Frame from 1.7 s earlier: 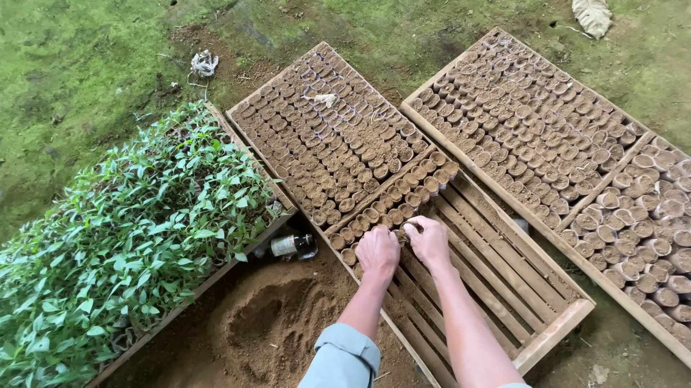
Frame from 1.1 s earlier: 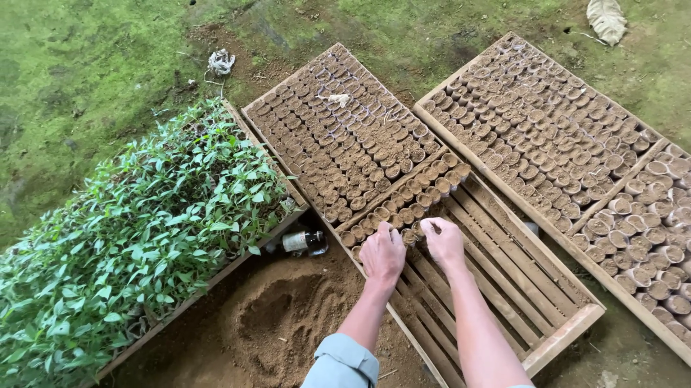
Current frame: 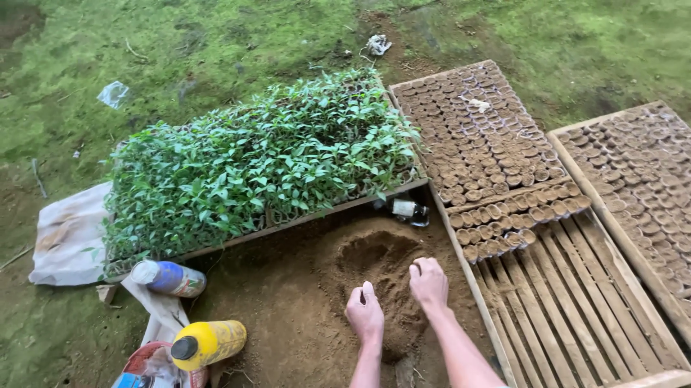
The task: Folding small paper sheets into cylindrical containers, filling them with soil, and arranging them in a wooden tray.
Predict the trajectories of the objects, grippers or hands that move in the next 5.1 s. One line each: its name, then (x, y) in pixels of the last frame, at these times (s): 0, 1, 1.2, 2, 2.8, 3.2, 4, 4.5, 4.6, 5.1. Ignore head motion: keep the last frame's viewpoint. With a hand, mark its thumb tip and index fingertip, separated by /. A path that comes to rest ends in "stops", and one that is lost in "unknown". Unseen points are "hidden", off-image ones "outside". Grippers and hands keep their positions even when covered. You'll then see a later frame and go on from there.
small translucent seedling sleeve: hidden (394, 243) (378, 260) (381, 279) (381, 277) (377, 278) (373, 280) (370, 279) (371, 279) (368, 284)
left hand: (367, 284)/(374, 298) (372, 272)/(384, 270) (372, 264)/(378, 263) (364, 271)/(365, 271) (380, 279)/(383, 278) (372, 283)/(374, 283) (361, 290)/(362, 285) (375, 287)/(367, 281) (376, 285)/(371, 282) (367, 285)/(371, 289)
right hand: (415, 266)/(414, 264) (402, 253)/(399, 245) (390, 274)/(389, 265) (385, 277)/(387, 279) (386, 281)/(382, 286) (385, 279)/(384, 283) (378, 283)/(376, 286) (375, 284)/(370, 291) stops

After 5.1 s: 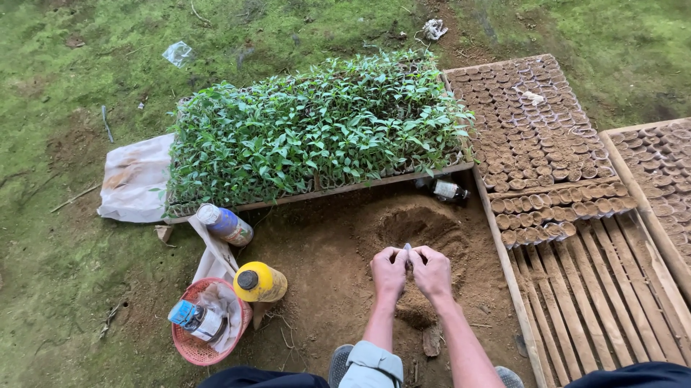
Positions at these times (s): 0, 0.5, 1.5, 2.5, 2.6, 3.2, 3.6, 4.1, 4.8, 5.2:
small translucent seedling sleeve: (407, 251) (396, 253) (385, 244) (396, 241) (396, 240) (401, 241) (398, 251) (401, 254) (395, 253) (395, 252)
left hand: (405, 252)/(409, 256) (391, 256)/(396, 259) (379, 245)/(383, 249) (399, 244)/(401, 246) (399, 244)/(402, 246) (400, 244)/(405, 245) (390, 245)/(398, 251) (392, 243)/(395, 243) (384, 249)/(392, 245) (382, 247)/(393, 242)
right hand: (411, 255)/(406, 259) (405, 253)/(403, 256) (403, 254)/(403, 249) (412, 244)/(405, 231) (412, 245)/(406, 230) (405, 243)/(407, 240) (405, 246)/(405, 244) (405, 250)/(409, 245) (405, 276)/(413, 266) (422, 286)/(413, 287)

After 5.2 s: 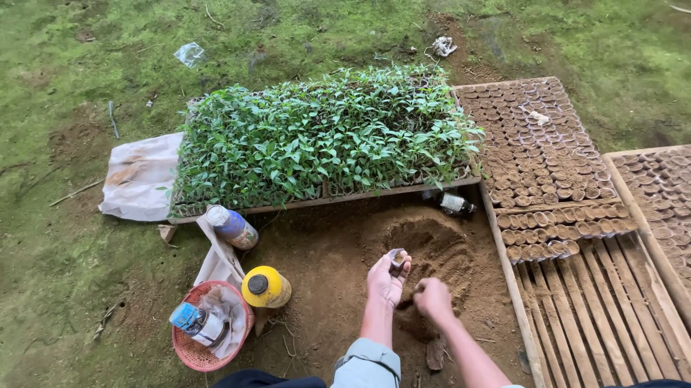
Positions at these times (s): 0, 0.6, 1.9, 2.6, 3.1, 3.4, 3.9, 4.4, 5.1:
small translucent seedling sleeve: (397, 261) (403, 257) (405, 255) (405, 241) (418, 240) (417, 241) (418, 242) stops
left hand: (385, 255)/(396, 251) (389, 250)/(395, 248) (392, 247)/(399, 244) (392, 238)/(403, 233) (402, 230)/(412, 230) (403, 230)/(412, 227) (407, 233)/(416, 230) (407, 234)/(418, 232) (405, 240)/(416, 235)
right hand: (423, 296)/(414, 296) (413, 246)/(409, 240) (409, 260)/(405, 252) (411, 294)/(411, 295) (432, 232)/(430, 227) (425, 235)/(421, 227) (419, 234)/(427, 229) (431, 240)/(439, 240) (437, 277)/(428, 276)

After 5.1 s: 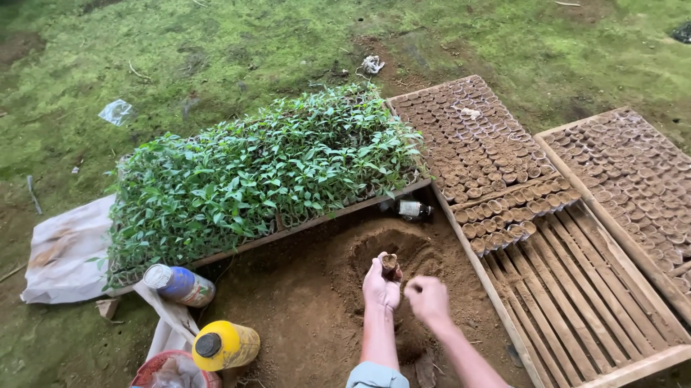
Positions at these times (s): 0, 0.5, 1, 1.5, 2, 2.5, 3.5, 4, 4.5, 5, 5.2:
small translucent seedling sleeve: (389, 264) (393, 264) (441, 265) (524, 239) (528, 218) (524, 215) (535, 217) stops
small translucent seedling sleeve: hidden hidden hidden hidden hidden hidden hidden hidden (410, 231) (399, 247) (399, 251)
left hand: (373, 259)/(383, 252) (378, 255)/(387, 250) (424, 256)/(434, 254) (516, 241)/(506, 237) (527, 240)/(512, 237) (522, 252)/(510, 249) (398, 267)/(406, 265) (394, 267)/(401, 263) (404, 245)/(396, 238) (402, 245)/(401, 252) (396, 245)/(398, 256)
right hand: (412, 291)/(403, 292) (400, 254)/(404, 253) (448, 266)/(449, 264) (527, 241)/(524, 235) (525, 219)/(522, 217) (523, 215)/(521, 216) (422, 219)/(423, 218) (414, 205)/(415, 206) (423, 233)/(421, 236) (402, 249)/(406, 247) (400, 252)/(398, 251)

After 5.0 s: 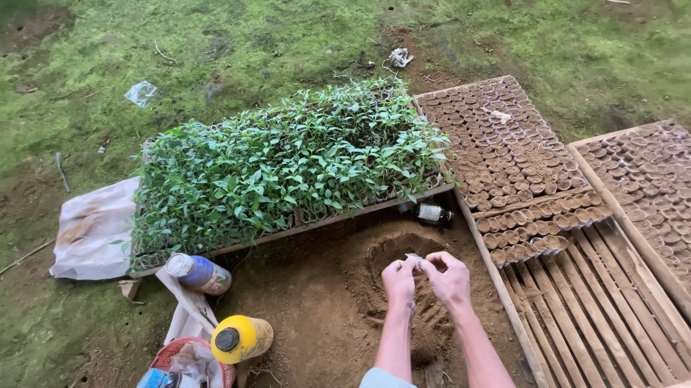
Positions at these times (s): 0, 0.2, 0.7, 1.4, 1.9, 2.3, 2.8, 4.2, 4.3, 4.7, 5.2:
small translucent seedling sleeve: (415, 262) (414, 266) (424, 267) (433, 265) (433, 262) (423, 264) (395, 266) (398, 277) stops
left hand: (418, 260)/(416, 267) (412, 259)/(413, 271) (419, 267)/(420, 268) (426, 276)/(421, 268) (430, 268)/(431, 269) (417, 268)/(418, 271) (388, 271)/(395, 272) (402, 285)/(405, 283) (401, 285)/(404, 283) (400, 285)/(404, 284) (394, 281)/(394, 278)
right hand: (418, 265)/(422, 263) (415, 267)/(413, 267) (426, 271)/(427, 269) (442, 270)/(437, 268) (432, 268)/(431, 264) (429, 269)/(426, 266) (405, 317)/(424, 305) (411, 276)/(403, 269) (412, 277)/(405, 267) (399, 277)/(403, 278) (409, 279)/(401, 270)

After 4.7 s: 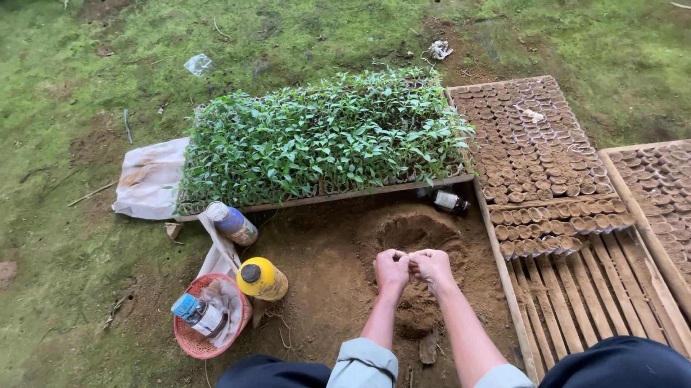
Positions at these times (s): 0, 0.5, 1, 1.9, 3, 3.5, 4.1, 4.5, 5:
small translucent seedling sleeve: (407, 259) (405, 252) (402, 250) (399, 257) (396, 251) (397, 250) (399, 251) (396, 248) (394, 246)
left hand: (407, 261)/(410, 261) (401, 255)/(401, 253) (396, 249)/(397, 251) (388, 247)/(395, 244) (381, 241)/(389, 239) (383, 244)/(391, 241) (387, 244)/(396, 245) (383, 248)/(392, 246) (384, 246)/(395, 239)
right hand: (407, 254)/(411, 257) (415, 254)/(409, 245) (410, 251)/(407, 251) (413, 264)/(421, 246) (404, 240)/(401, 236) (411, 250)/(398, 245) (398, 238)/(399, 233) (417, 274)/(416, 275) (417, 288)/(409, 291)

